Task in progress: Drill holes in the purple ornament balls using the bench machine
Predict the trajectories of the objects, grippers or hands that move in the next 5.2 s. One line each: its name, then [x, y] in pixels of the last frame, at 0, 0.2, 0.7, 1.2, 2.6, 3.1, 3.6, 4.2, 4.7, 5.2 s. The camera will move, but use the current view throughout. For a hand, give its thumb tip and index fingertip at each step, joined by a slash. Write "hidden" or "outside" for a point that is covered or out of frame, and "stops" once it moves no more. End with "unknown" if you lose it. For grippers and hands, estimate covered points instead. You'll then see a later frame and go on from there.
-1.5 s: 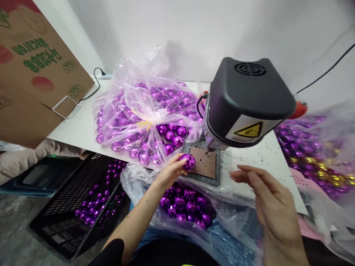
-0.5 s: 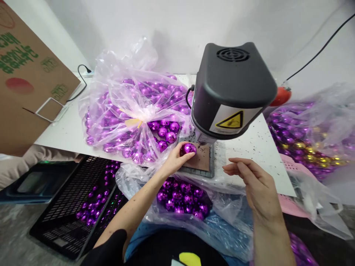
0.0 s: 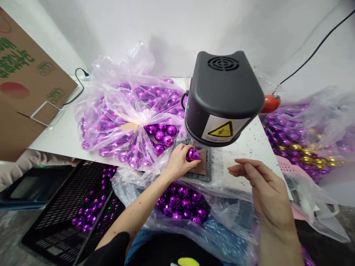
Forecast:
purple ornament ball: [168, 140] [168, 140] [168, 140] [168, 140] [168, 140] [168, 140] [168, 140] [167, 139] [176, 156] [182, 157]
red-handled drill press lever: [270, 103] [270, 103] [270, 103] [278, 108] [234, 173] [281, 112] [271, 103] [271, 104] stops
left hand: [199, 160]/[196, 148] [198, 161]/[195, 148] [199, 161]/[196, 150] [200, 161]/[197, 148] [198, 161]/[197, 150] [198, 166]/[193, 153] [177, 169]/[175, 157] [171, 143]/[170, 136] [173, 153]/[178, 148] [189, 160]/[183, 151]
right hand: [245, 165]/[237, 160] [248, 162]/[239, 158] [297, 127]/[283, 113] [252, 100]/[250, 108] [222, 165]/[220, 162] [260, 100]/[252, 106] [258, 89]/[254, 103] [255, 89]/[253, 101] stops

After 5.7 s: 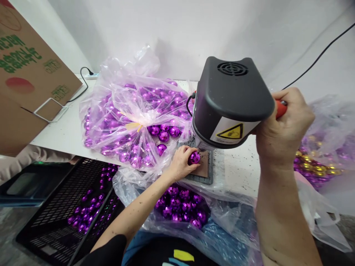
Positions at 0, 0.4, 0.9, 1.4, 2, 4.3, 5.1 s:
purple ornament ball: [194, 157] [195, 158] [188, 151] [197, 158] [197, 157] hidden hidden
purple ornament ball: [161, 149] [161, 149] [161, 149] [161, 149] [161, 149] hidden [181, 160]
left hand: [198, 164]/[198, 151] [199, 164]/[199, 151] [192, 155]/[190, 145] [199, 164]/[199, 152] [200, 162]/[198, 152] [160, 153]/[169, 146] [185, 159]/[184, 152]
right hand: [264, 92]/[261, 106] [264, 93]/[263, 106] [266, 93]/[262, 106] [263, 94]/[259, 105] [262, 98]/[259, 108] [256, 103]/[257, 107] [261, 93]/[260, 108]

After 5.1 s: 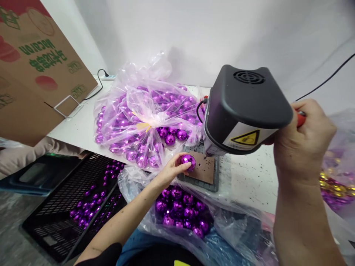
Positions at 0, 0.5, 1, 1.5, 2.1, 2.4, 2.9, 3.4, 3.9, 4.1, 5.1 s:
purple ornament ball: [187, 163] [199, 161] [202, 163] [202, 162] [203, 163] [203, 163] [197, 162] hidden hidden hidden hidden
purple ornament ball: [170, 139] [170, 139] [170, 139] [170, 139] [170, 139] [170, 139] [170, 139] [174, 143] [179, 149] [184, 155] [201, 162]
red-handled drill press lever: [300, 119] [298, 118] [300, 118] [300, 147] [260, 187] [253, 186] [306, 134] [301, 125] [299, 120] stops
left hand: [192, 163]/[190, 155] [203, 168]/[201, 154] [206, 169]/[206, 156] [207, 168]/[205, 156] [207, 168]/[206, 156] [208, 168]/[206, 154] [204, 169]/[199, 155] [175, 150]/[182, 143] [176, 141]/[181, 142] [186, 152]/[188, 149] [208, 168]/[205, 156]
right hand: [277, 102]/[274, 116] [284, 102]/[275, 116] [286, 102]/[275, 116] [277, 134]/[274, 136] [246, 176]/[243, 176] [234, 175]/[232, 173] [286, 123]/[278, 126] [279, 109]/[277, 118] [283, 100]/[275, 116] [284, 100]/[278, 117] [287, 103]/[276, 116]

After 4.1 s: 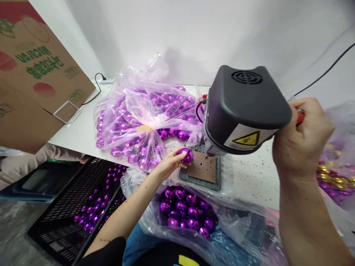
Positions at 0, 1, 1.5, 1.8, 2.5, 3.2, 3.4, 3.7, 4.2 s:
purple ornament ball: [186, 156] [204, 162] [205, 162] [205, 162] [205, 162] hidden hidden hidden hidden
purple ornament ball: [182, 134] [182, 134] [182, 134] [182, 134] [182, 134] [182, 134] [181, 135] [175, 140] [197, 160]
red-handled drill press lever: [299, 117] [301, 117] [270, 180] [262, 186] [302, 149] [300, 119] stops
left hand: [188, 153]/[189, 149] [210, 168]/[207, 155] [209, 167]/[207, 156] [211, 167]/[208, 156] [211, 168]/[208, 155] [183, 142]/[188, 133] [183, 141]/[185, 132] [172, 134]/[177, 137] [204, 166]/[200, 154]
right hand: [284, 99]/[278, 115] [286, 102]/[276, 114] [249, 170]/[256, 172] [245, 176]/[243, 173] [280, 143]/[274, 138] [275, 105]/[275, 113] [277, 103]/[274, 114] [277, 103]/[272, 113] [285, 102]/[275, 114]

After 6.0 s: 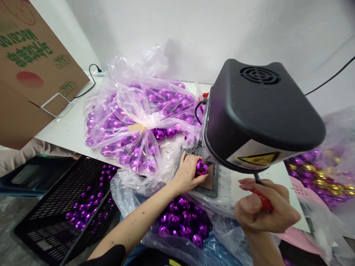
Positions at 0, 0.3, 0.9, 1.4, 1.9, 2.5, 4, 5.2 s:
purple ornament ball: [201, 168] [201, 168] [190, 183] hidden hidden hidden hidden hidden
purple ornament ball: hidden hidden hidden hidden hidden [188, 163] [201, 167] [201, 167]
red-handled drill press lever: [263, 201] [251, 194] [320, 132] [321, 130] [318, 130] [321, 129] [303, 188] hidden
left hand: [206, 173]/[205, 160] [205, 173]/[204, 162] [199, 188]/[198, 170] [174, 153]/[178, 147] unknown
right hand: [247, 189]/[243, 186] [236, 184]/[236, 183] [296, 110]/[286, 121] [300, 111]/[290, 124] [295, 110]/[286, 120] [302, 108]/[287, 123] [272, 170]/[274, 169] unknown

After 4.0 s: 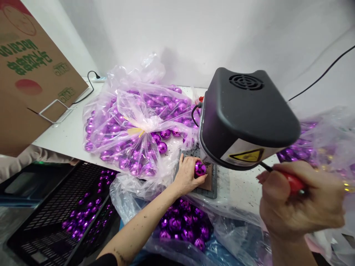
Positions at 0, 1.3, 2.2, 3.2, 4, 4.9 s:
purple ornament ball: hidden hidden hidden [182, 165] [200, 169] [200, 170]
red-handled drill press lever: [291, 183] hidden [307, 136] [302, 130] [303, 128] [267, 198]
left hand: [205, 175]/[202, 163] [205, 174]/[203, 163] [183, 220]/[191, 196] [185, 161]/[188, 159] [204, 177]/[202, 161] [205, 176]/[203, 160]

